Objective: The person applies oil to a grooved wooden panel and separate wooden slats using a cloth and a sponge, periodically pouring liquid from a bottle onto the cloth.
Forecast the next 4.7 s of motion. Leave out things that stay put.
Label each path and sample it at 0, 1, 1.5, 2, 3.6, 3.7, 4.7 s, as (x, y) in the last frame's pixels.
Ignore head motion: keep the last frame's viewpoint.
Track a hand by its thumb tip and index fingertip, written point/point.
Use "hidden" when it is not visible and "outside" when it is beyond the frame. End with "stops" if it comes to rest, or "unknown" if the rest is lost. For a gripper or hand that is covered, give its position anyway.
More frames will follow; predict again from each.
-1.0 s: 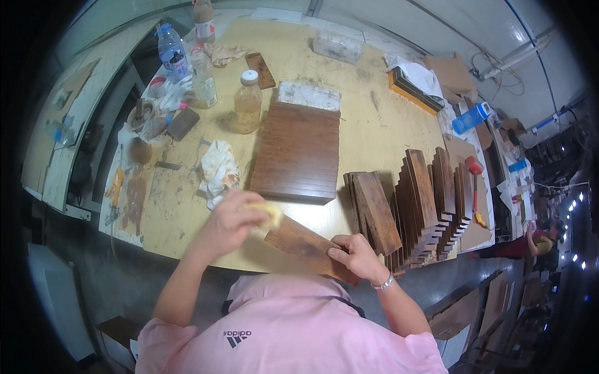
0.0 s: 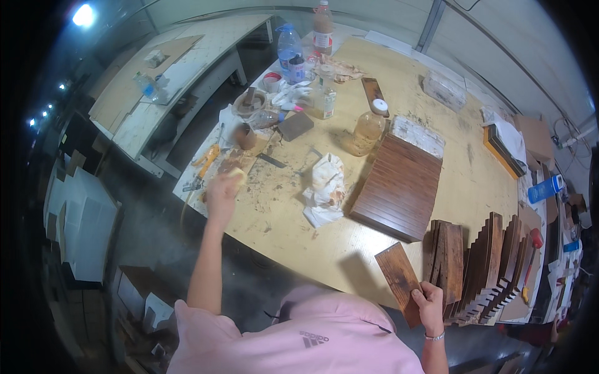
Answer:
yellow sponge: (236, 177) (326, 226) (348, 234) (355, 245) (362, 233) (369, 244) (367, 262)
wooden slat with dark knot: (402, 282) (377, 273) (380, 283) (384, 284) (409, 267) (411, 266) (432, 245)
left hand: (235, 190)/(243, 179) (312, 231)/(319, 216) (341, 250)/(356, 241) (344, 252)/(359, 245) (350, 249)/(362, 244) (354, 260)/(367, 257) (356, 272)/(370, 271)
right hand: (413, 291)/(417, 299) (391, 287)/(393, 289) (392, 297)/(397, 297) (394, 297)/(399, 297) (406, 278)/(405, 279) (406, 277)/(406, 277) (421, 253)/(425, 252)

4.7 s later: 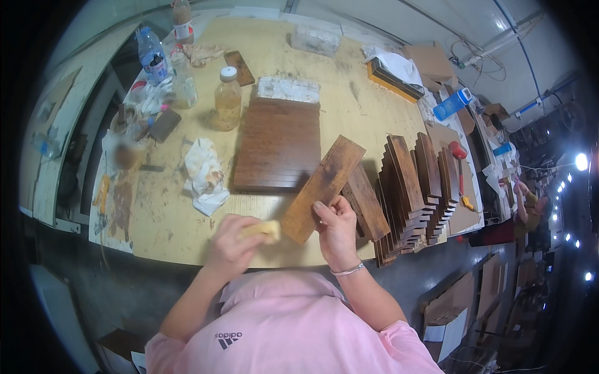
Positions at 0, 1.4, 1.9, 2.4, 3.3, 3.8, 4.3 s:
yellow sponge: (263, 231) (302, 256) (266, 175) (240, 198) (278, 241) (262, 210) (243, 184)
wooden slat with dark knot: (323, 189) (314, 206) (302, 235) (360, 192) (368, 200) stops
brown wooden slat: (406, 172) (406, 172) (406, 172) (406, 172) (269, 204) (282, 220) (283, 225)
left hand: (257, 246)/(268, 239) (296, 271)/(304, 266) (260, 199)/(262, 188) (238, 214)/(237, 203) (265, 248)/(269, 240) (246, 213)/(251, 204) (232, 197)/(233, 184)
right hand: (317, 202)/(322, 199) (328, 201)/(299, 201) (314, 230)/(293, 233) (353, 204)/(367, 184) (285, 220)/(276, 218) (299, 242)/(290, 234) (306, 252)/(299, 239)

